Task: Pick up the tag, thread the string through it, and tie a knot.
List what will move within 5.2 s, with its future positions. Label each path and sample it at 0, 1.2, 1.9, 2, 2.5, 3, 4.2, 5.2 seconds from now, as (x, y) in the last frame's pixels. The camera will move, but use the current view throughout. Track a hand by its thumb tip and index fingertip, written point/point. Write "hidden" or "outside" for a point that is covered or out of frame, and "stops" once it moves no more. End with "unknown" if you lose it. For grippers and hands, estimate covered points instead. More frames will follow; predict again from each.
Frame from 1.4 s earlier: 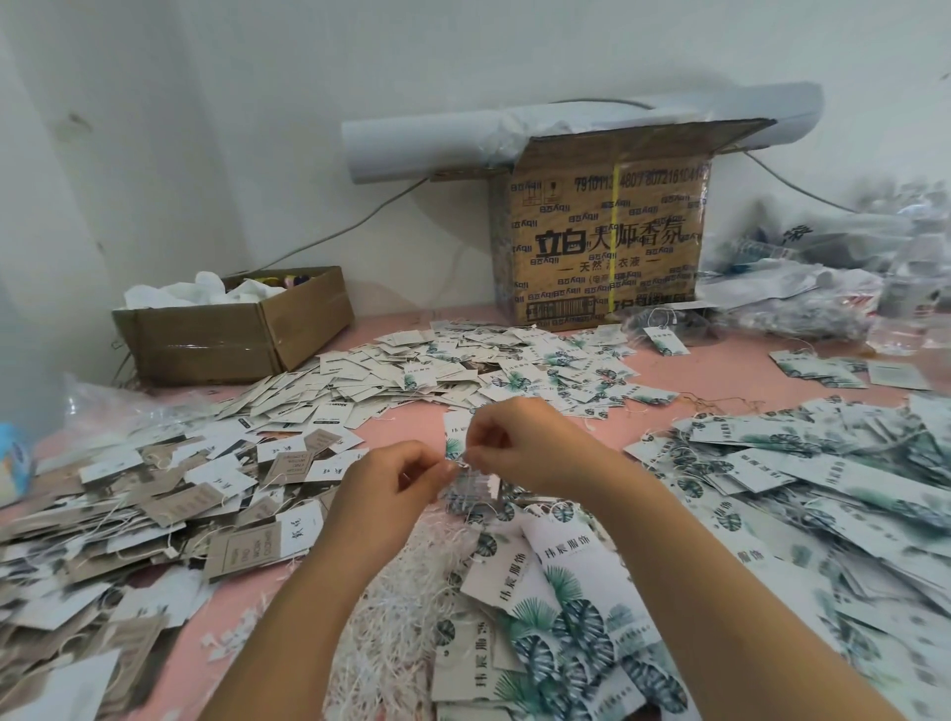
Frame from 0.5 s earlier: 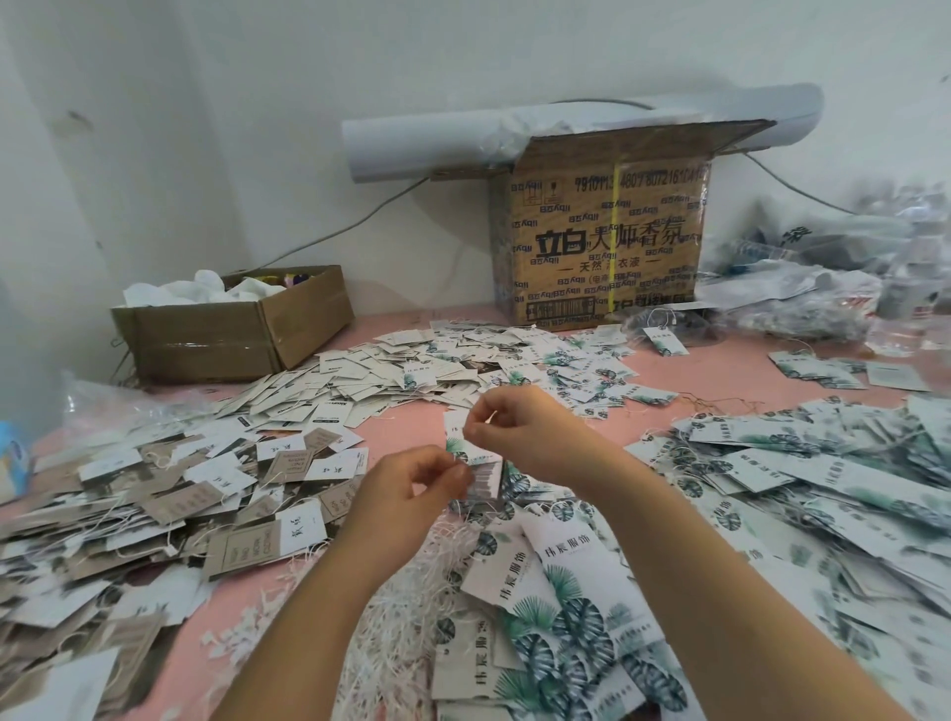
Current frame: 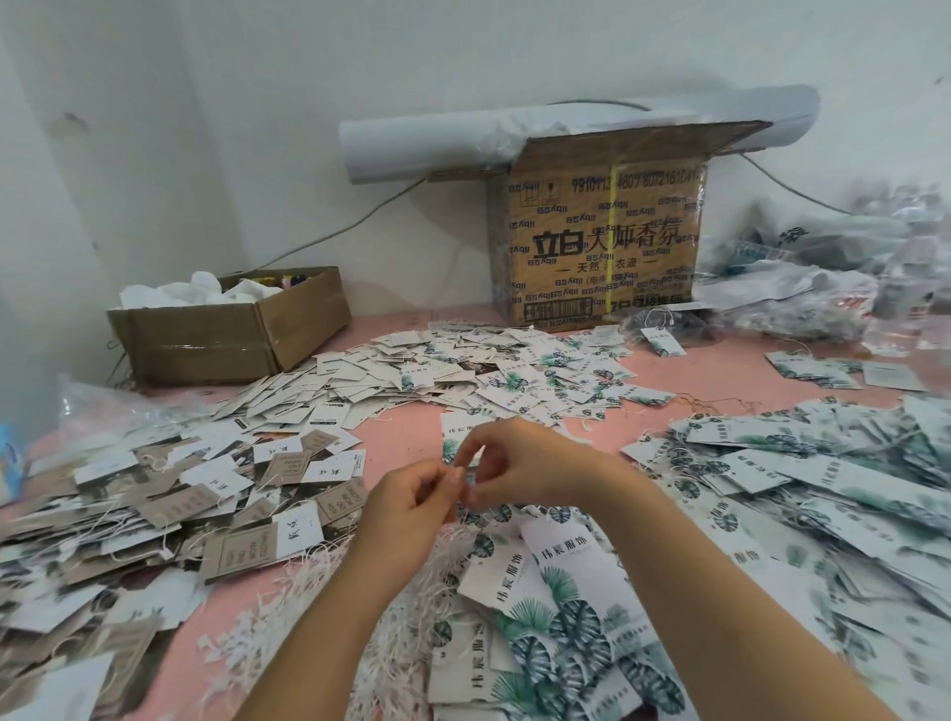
white leaf-print tag: (456, 433) (451, 453) (436, 474) (438, 475) (440, 476) (427, 455) hidden hidden
translucent leaf-print tag: (528, 470) (528, 470) (528, 470) (525, 464) (525, 462) (478, 423) (441, 463) (456, 474)
thin white string: (465, 476) (451, 477) (520, 458) hidden hidden hidden (492, 369) (454, 394)
left hand: (460, 466)/(473, 493) (426, 463)/(447, 445) (431, 494)/(424, 469) (432, 496)/(426, 470) (436, 498)/(413, 455) (438, 478)/(423, 444) (425, 404)/(414, 405) (443, 402)/(445, 401)
right hand: (456, 498)/(453, 473) (453, 469)/(441, 467) (527, 464)/(532, 452) (508, 477)/(551, 476) (531, 473)/(563, 473) (490, 439)/(510, 454) (506, 357)/(496, 371) (455, 380)/(453, 381)

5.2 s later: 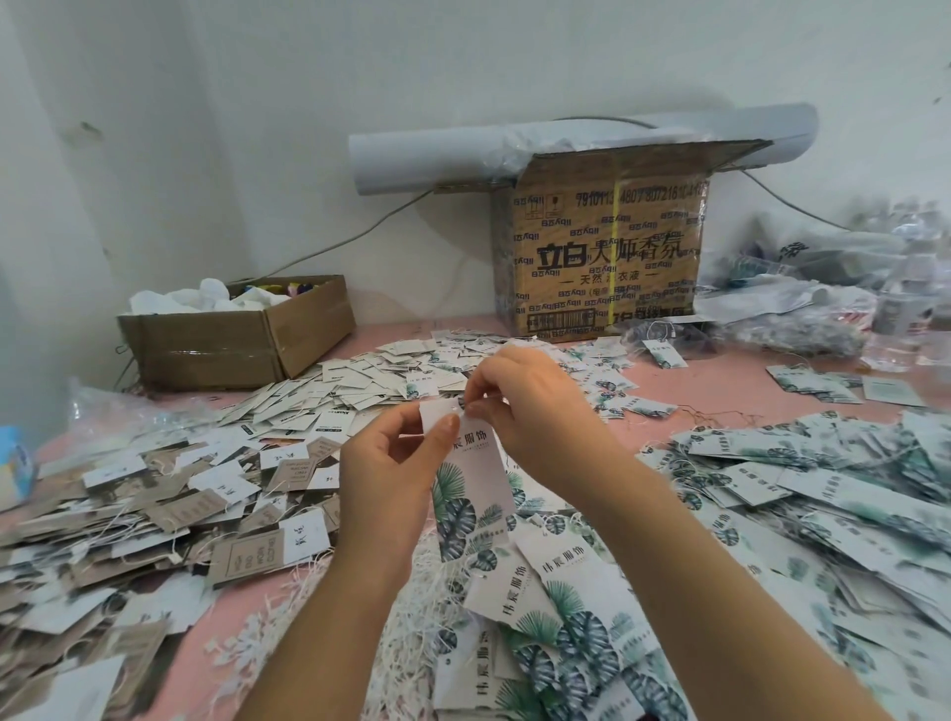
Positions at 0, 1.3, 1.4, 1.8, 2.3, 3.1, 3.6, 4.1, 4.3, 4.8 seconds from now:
translucent leaf-print tag: (470, 483) (450, 468) (452, 469) (451, 494) (461, 512) (471, 524) (464, 519) (452, 520) (467, 518) (461, 516)
thin white string: (462, 404) (444, 401) (445, 402) (454, 418) (477, 420) (468, 425) (461, 420) (456, 413) (456, 417) (456, 426)
left hand: (452, 412)/(455, 411) (442, 412)/(444, 402) (443, 409)/(444, 406) (401, 400)/(420, 404) (433, 408)/(439, 401) (460, 413)/(462, 402) (454, 409)/(465, 410) (457, 402)/(462, 409) (455, 414)/(453, 406) (466, 441)/(451, 418)
right hand: (464, 391)/(462, 391) (443, 401)/(444, 410) (442, 403)/(444, 413) (479, 407)/(492, 419) (503, 385)/(498, 385) (462, 406)/(465, 414) (452, 404)/(448, 405) (455, 407)/(450, 403) (452, 413)/(451, 411) (462, 393)/(457, 406)

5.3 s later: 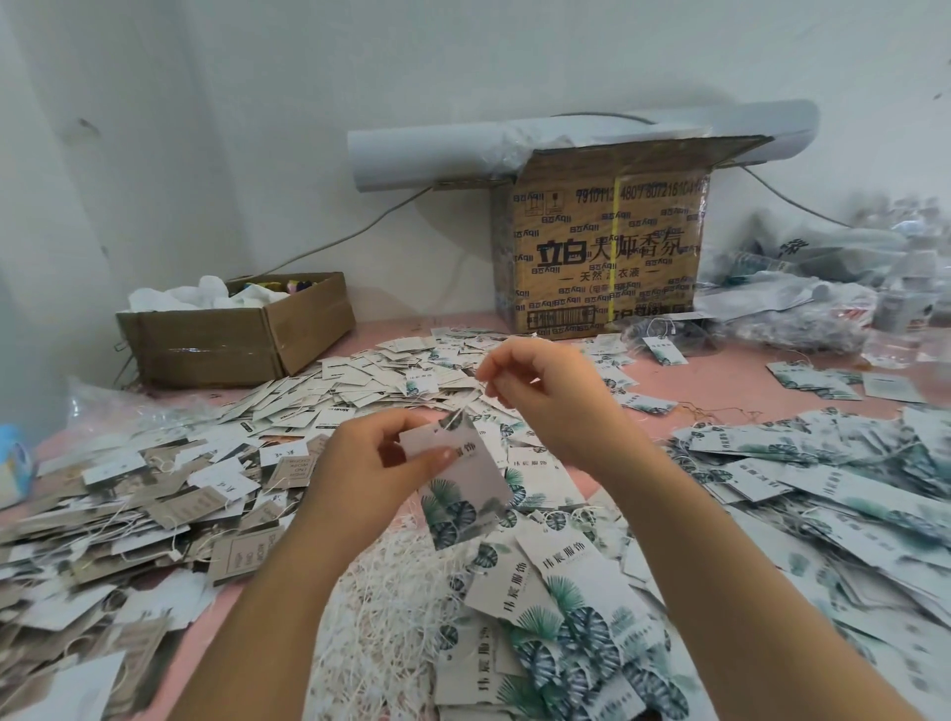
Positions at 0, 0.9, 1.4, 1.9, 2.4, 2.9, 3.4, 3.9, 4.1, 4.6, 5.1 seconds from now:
translucent leaf-print tag: (459, 480) (494, 454) (479, 479) (432, 544) (445, 545) (461, 557) (441, 549) (432, 557) (433, 558) (433, 554) (428, 552)
thin white string: (474, 398) (494, 396) (484, 401) (459, 421) (478, 417) (475, 439) (477, 410) (468, 410) stops
left hand: (456, 451)/(446, 448) (443, 426)/(450, 446) (463, 452)/(462, 428) (468, 439)/(480, 454) (450, 434)/(456, 431) (454, 431)/(466, 437) (465, 404)/(477, 415) (467, 406)/(473, 415) (470, 408)/(478, 420) (476, 407)/(482, 420) (469, 400)/(472, 414)
right hand: (500, 374)/(475, 383) (489, 403)/(489, 412) (487, 396)/(475, 395) (459, 414)/(458, 416) (493, 404)/(515, 416) (510, 394)/(499, 389) (481, 398)/(476, 396) (462, 406)/(463, 408) (461, 411)/(463, 414) (466, 394)/(463, 400) (461, 397)/(460, 402)

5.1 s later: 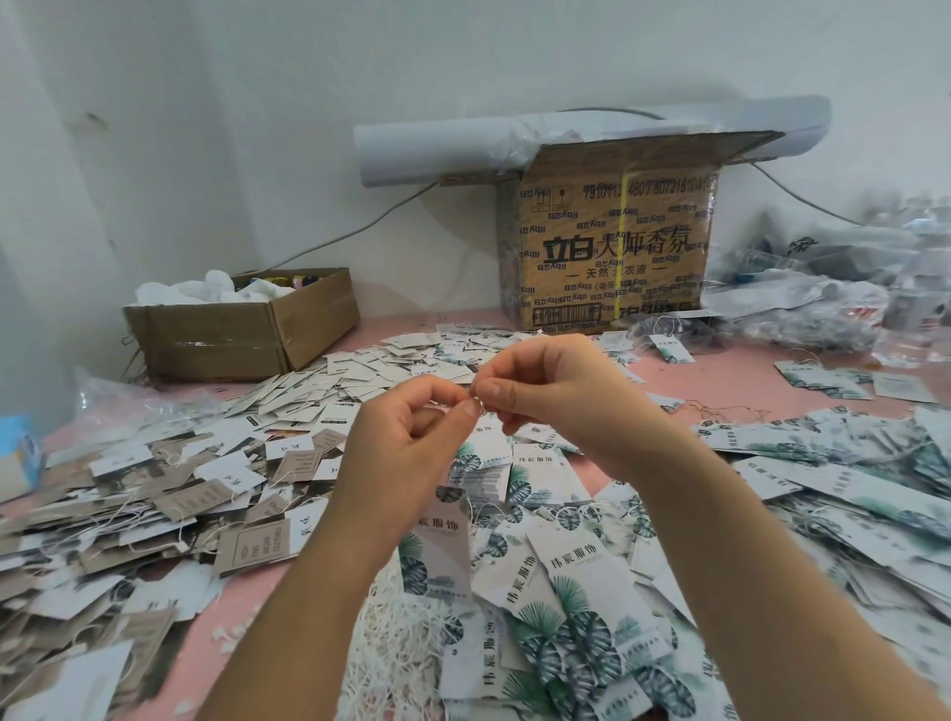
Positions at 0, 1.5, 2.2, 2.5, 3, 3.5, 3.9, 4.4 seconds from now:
translucent leaf-print tag: (435, 546) (452, 532) (443, 423) (452, 429) (533, 488) (554, 552) (539, 573) (539, 573)
thin white string: (477, 403) (481, 404) hidden hidden hidden (457, 506) hidden hidden
thin white string: hidden hidden hidden hidden hidden hidden (455, 505) (461, 471)
left hand: (477, 395)/(480, 409) (481, 434)/(477, 432) (421, 390)/(421, 384) (432, 394)/(420, 406) (449, 514)/(462, 502) (456, 547)/(458, 547) (457, 499)/(456, 508) (463, 465)/(464, 477)
right hand: (469, 392)/(468, 397) (481, 369)/(480, 393) (447, 431)/(412, 414) (483, 454)/(432, 428) (525, 479)/(521, 484) (540, 542)/(554, 540) (511, 511)/(528, 505) (460, 469)/(458, 471)

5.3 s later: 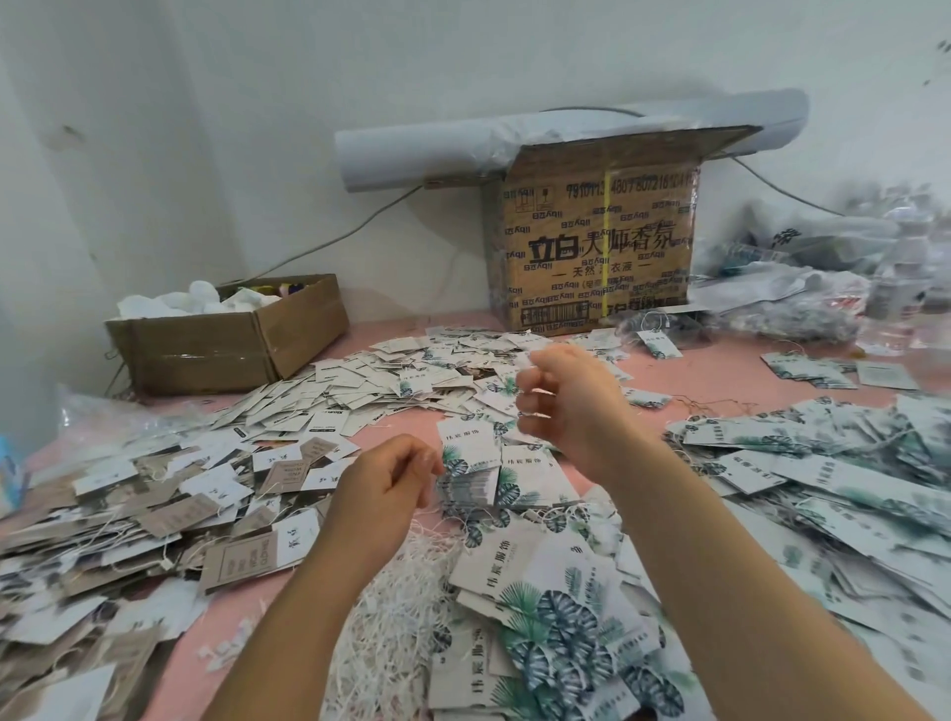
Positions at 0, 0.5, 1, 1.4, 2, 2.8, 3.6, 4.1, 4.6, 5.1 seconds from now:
white leaf-print tag: (468, 446) (468, 446) (468, 446) (449, 447) (447, 474) (427, 470) (432, 470) (425, 446) (416, 390) hidden
translucent leaf-print tag: (532, 476) (532, 476) (532, 476) (532, 476) (532, 476) (526, 468) (526, 466) (498, 387) (456, 406) (437, 453)
thin white string: (478, 421) (447, 459) (477, 477) (458, 470) (526, 438) hidden hidden hidden hidden (472, 421)
left hand: (428, 448)/(444, 473) (439, 452)/(459, 439) (434, 487)/(427, 446) (451, 486)/(441, 434) (438, 517)/(435, 497) (426, 509)/(410, 471) (427, 509)/(415, 478) (421, 492)/(412, 469) (471, 468)/(461, 433) (411, 409)/(396, 383)
right hand: (525, 361)/(530, 365) (458, 468)/(438, 445) (477, 465)/(476, 459) (461, 450)/(464, 455) (538, 440)/(537, 434) (502, 485)/(556, 481) (525, 482)/(556, 480) (503, 404)/(527, 429) (468, 416)/(492, 438) (472, 421)/(470, 421)

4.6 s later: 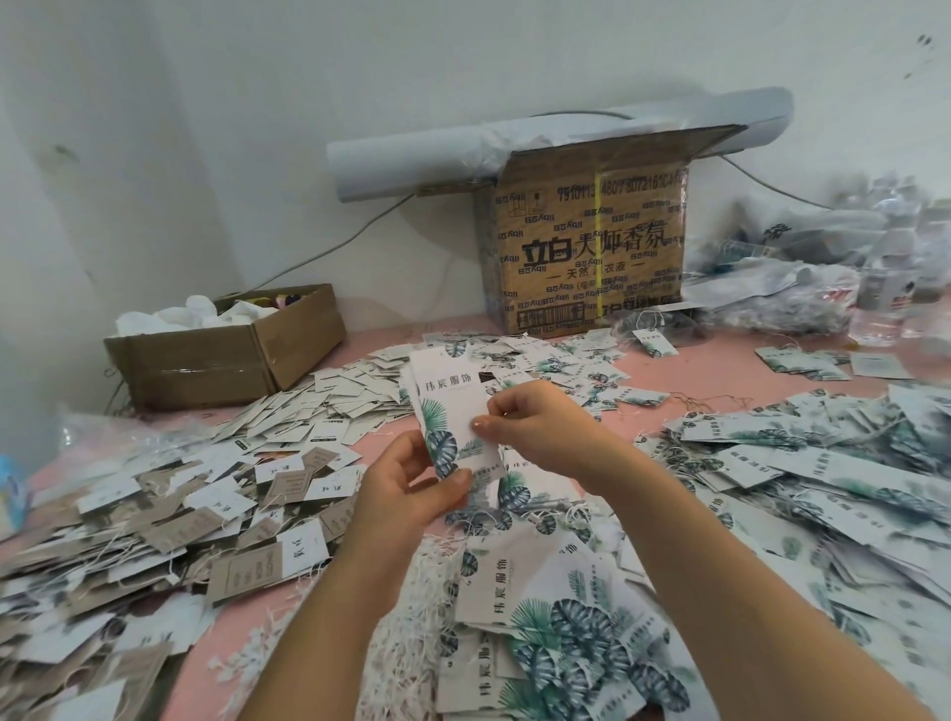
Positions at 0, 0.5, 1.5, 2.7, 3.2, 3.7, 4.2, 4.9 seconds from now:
translucent leaf-print tag: (455, 412) (437, 460) (470, 471) (468, 481) (463, 465) (457, 475) (437, 471) (429, 497)
thin white string: hidden (471, 426) (457, 394) (458, 404) (481, 391) (478, 396) (438, 412) (471, 419)
left hand: (472, 472)/(461, 438) (411, 416)/(395, 391) (443, 443)/(432, 401) (454, 428)/(457, 387) (440, 419)/(432, 392) (436, 402)/(444, 401) (404, 408)/(423, 411) (387, 408)/(393, 409)
right hand: (467, 421)/(491, 441) (471, 425)/(469, 426) (459, 393)/(450, 391) (450, 406)/(443, 415) (430, 404)/(437, 408) (432, 408)/(435, 413) (455, 414)/(461, 424) (525, 385)/(519, 394)

